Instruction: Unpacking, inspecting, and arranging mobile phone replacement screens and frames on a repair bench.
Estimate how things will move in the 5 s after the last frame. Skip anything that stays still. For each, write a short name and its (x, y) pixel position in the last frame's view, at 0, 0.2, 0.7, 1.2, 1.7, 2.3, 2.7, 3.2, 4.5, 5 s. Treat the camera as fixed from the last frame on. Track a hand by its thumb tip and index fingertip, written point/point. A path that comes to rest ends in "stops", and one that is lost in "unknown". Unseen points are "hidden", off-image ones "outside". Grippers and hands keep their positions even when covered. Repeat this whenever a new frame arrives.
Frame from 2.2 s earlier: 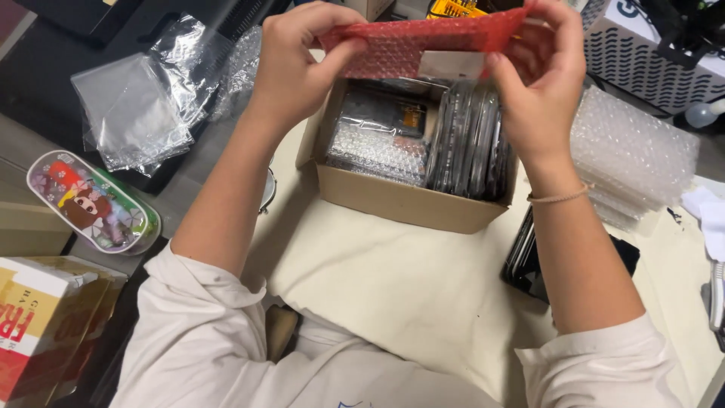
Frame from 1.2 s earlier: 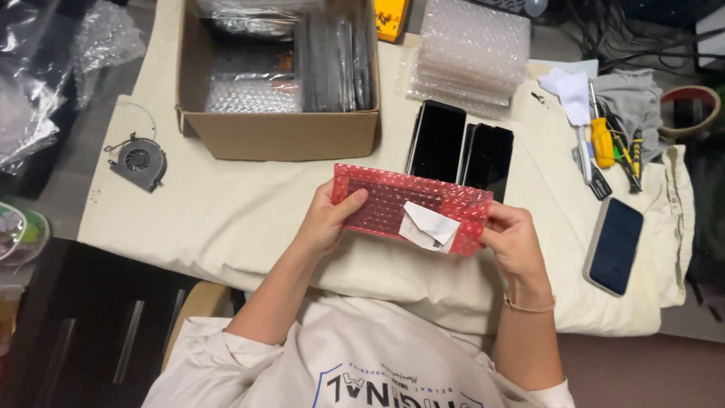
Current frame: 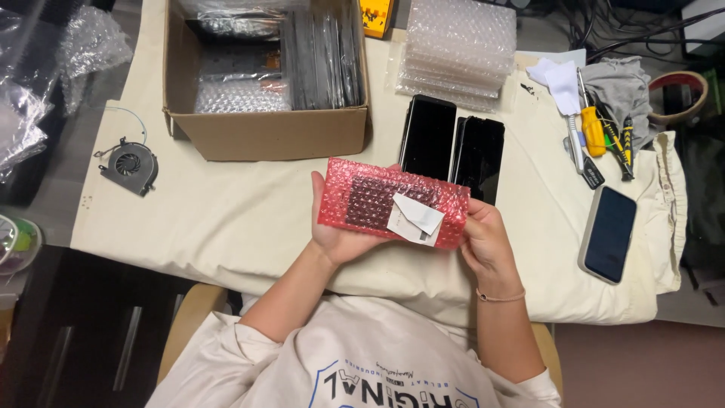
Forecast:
red bubble-wrap pouch: (393, 203) (388, 203) (383, 201) (380, 197) (377, 195) (374, 196) (367, 193) (361, 189) (355, 190) (323, 188)
cracked gold-framed phone screen: (402, 207) (407, 208) (409, 208) (413, 207) (418, 205) (422, 205) (426, 204) (433, 205) (455, 207) (462, 217)
left hand: (310, 169)/(395, 167) (303, 169)/(391, 164) (306, 168)/(385, 163) (302, 166)/(380, 160) (296, 164)/(375, 158) (294, 164)/(374, 158) (287, 165)/(367, 156) (280, 161)/(360, 152) (273, 163)/(351, 150) (239, 173)/(314, 147)
right hand: (443, 205)/(442, 204) (452, 213)/(449, 215) (453, 207)/(450, 207) (452, 211)/(451, 204) (457, 213)/(460, 202) (461, 213)/(463, 202) (464, 213)/(467, 202) (472, 213)/(475, 201) (498, 213)/(498, 202) (507, 229)/(507, 216)

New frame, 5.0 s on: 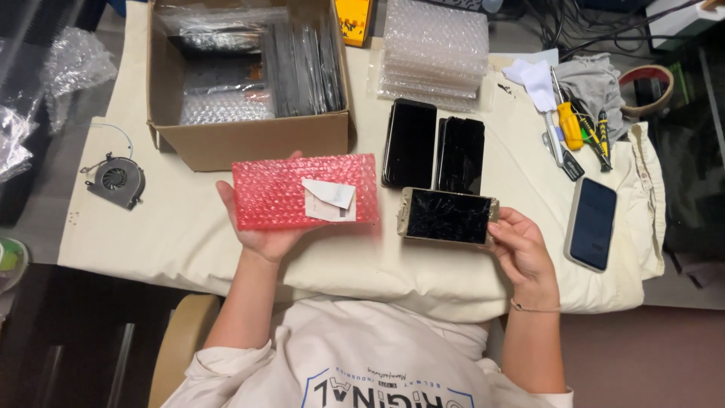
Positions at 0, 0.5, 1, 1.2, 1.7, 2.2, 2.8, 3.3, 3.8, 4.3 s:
red bubble-wrap pouch: (306, 193) (305, 197) (307, 200) (315, 200) (363, 206) (445, 144) (444, 19) (441, 29) stops
cracked gold-framed phone screen: (449, 216) (432, 218) (424, 247) (423, 245) (415, 251) (415, 251) (415, 251) (415, 251) (415, 251) (416, 234)
left hand: (221, 181)/(295, 152) (221, 193)/(295, 158) (224, 197)/(300, 161) (232, 193)/(308, 160) (284, 185)/(373, 165) (389, 112)/(390, 93) outside/(380, 0) outside (368, 212)/(368, 213) (374, 220)/(376, 211)
right hand: (491, 225)/(490, 212) (465, 227)/(472, 215) (468, 248)/(461, 252) (467, 250)/(460, 250) (423, 247)/(430, 209) (493, 140)/(510, 139) (490, 23)/(497, 10) (508, 29)/(525, 28) (477, 231)/(469, 228) (464, 229)/(463, 222)

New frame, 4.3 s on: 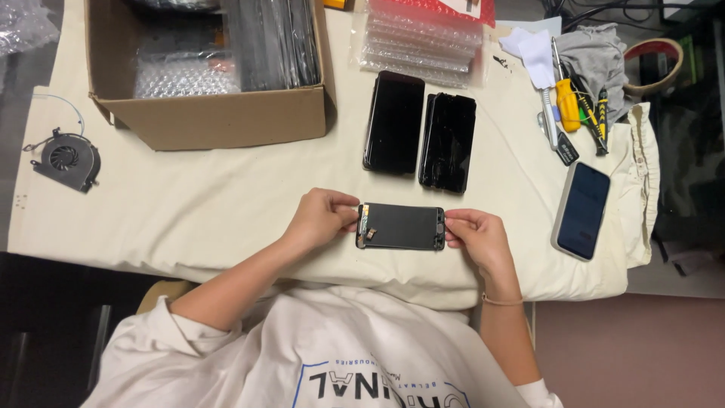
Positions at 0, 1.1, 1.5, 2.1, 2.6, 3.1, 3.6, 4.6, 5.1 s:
cracked gold-framed phone screen: (400, 227) (419, 238) (422, 171) (394, 123) (397, 121) stops
clear bubble-wrap pouch: (187, 77) (187, 77) (187, 77) (187, 77) (187, 77) (187, 77) (169, 81) (239, 86) (343, 138)
black phone screen with orange flex cable: hidden hidden hidden hidden hidden hidden (159, 77) (223, 87) (336, 142)
left hand: (353, 216)/(356, 206) (383, 260)/(390, 255) (417, 235)/(405, 232) (401, 153)/(397, 167) (403, 176)/(390, 165) (109, 38)/(116, 43) (103, 42)/(99, 33) (161, 93)/(169, 77) (284, 143)/(282, 132)
right hand: (449, 224)/(448, 215) (479, 242)/(470, 230) (463, 136)/(460, 124) (406, 90)/(404, 83) (409, 90)/(407, 78) (194, 53)/(175, 45) (207, 93)/(208, 86) (317, 44)/(318, 33) (413, 158)/(422, 140)

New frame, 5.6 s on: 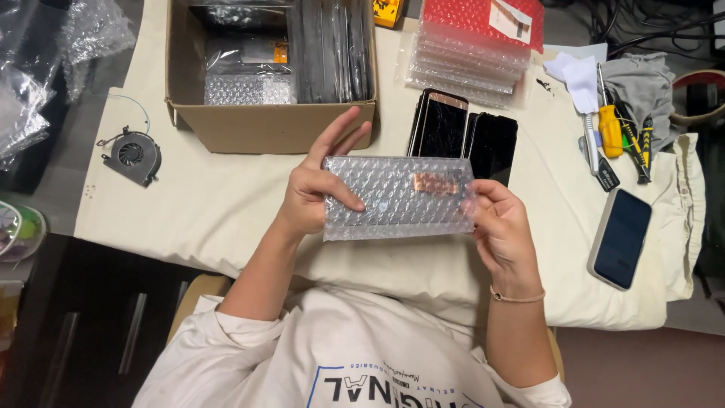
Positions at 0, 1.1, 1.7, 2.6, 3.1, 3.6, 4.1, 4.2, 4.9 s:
clear bubble-wrap pouch: (398, 198) (393, 191) (385, 190) (374, 181) (369, 181) (361, 178) (354, 175) (354, 175) (344, 175)
black phone screen with orange flex cable: (399, 194) (409, 195) (423, 196) (431, 194) (430, 192) (436, 192) (447, 190) (448, 191) (468, 196)
left hand: (369, 211)/(362, 207) (311, 159)/(387, 152) (306, 161)/(381, 152) (347, 167)/(404, 158) (341, 165)/(400, 156) (331, 164)/(392, 154) (321, 162)/(386, 152) (322, 164)/(385, 153) (313, 168)/(375, 154)
right hand: (468, 205)/(472, 189) (473, 205)/(470, 199) (486, 205)/(481, 197) (480, 211)/(486, 198) (481, 210)/(486, 197) (486, 210)/(492, 197) (496, 210)/(502, 198) (496, 211)/(502, 198) (514, 215)/(522, 202)

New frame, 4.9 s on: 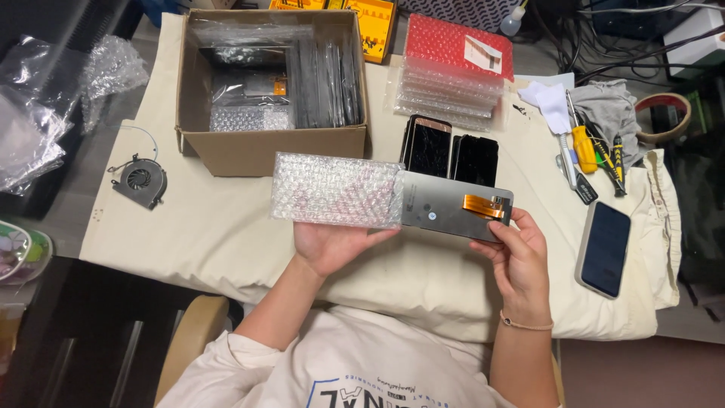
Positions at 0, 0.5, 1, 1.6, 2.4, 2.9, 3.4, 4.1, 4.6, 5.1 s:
clear bubble-wrap pouch: (336, 190) (313, 189) (314, 193) (383, 183) (472, 28) (461, 47) stops
black phone screen with orange flex cable: (453, 207) (452, 234) (444, 236) (437, 249) (437, 249) (437, 249) (436, 247) (446, 243) (490, 181) (477, 173)
left hand: (307, 183)/(365, 169) (288, 185)/(337, 165) (295, 191)/(343, 172) (357, 171)/(409, 162) (427, 10)/(425, 10) (435, 52)/(426, 25) (399, 254)/(413, 220) (401, 237)/(398, 233) (464, 223)/(461, 212) (456, 204)/(451, 202)
right hand: (496, 223)/(503, 211) (488, 252)/(495, 236) (473, 256)/(479, 242) (446, 223)/(454, 203) (518, 47)/(530, 45) (542, 79)/(556, 69) (469, 276)/(468, 249) (494, 252)/(486, 249) (503, 144)/(507, 143) (482, 143)/(494, 139)

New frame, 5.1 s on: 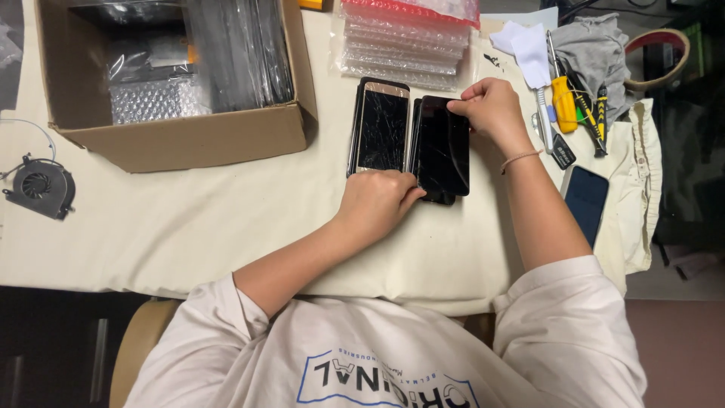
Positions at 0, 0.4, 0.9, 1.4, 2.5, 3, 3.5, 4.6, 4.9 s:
black phone screen with orange flex cable: (443, 146) (438, 150) (442, 130) stops
bubble-wrapped screen with white label: (159, 100) (159, 100) (159, 100) (200, 115) (154, 53) (153, 83) (313, 150) (352, 196) (342, 192)
left hand: (416, 191)/(411, 188) (411, 193)/(414, 195) (147, 94)/(133, 86) (193, 135)/(185, 106) (136, 56)/(140, 58) (108, 89)/outside (249, 137)/(260, 135) (303, 185)/(311, 183) (288, 184)/(296, 184)
right hand: (450, 107)/(464, 101) (451, 109)/(468, 100) (240, 57)/(237, 42) (214, 127)/(211, 83) (160, 49)/(174, 52) (237, 86)/(241, 80) (402, 153)/(404, 149) (383, 206)/(388, 204) (394, 201)/(391, 198)

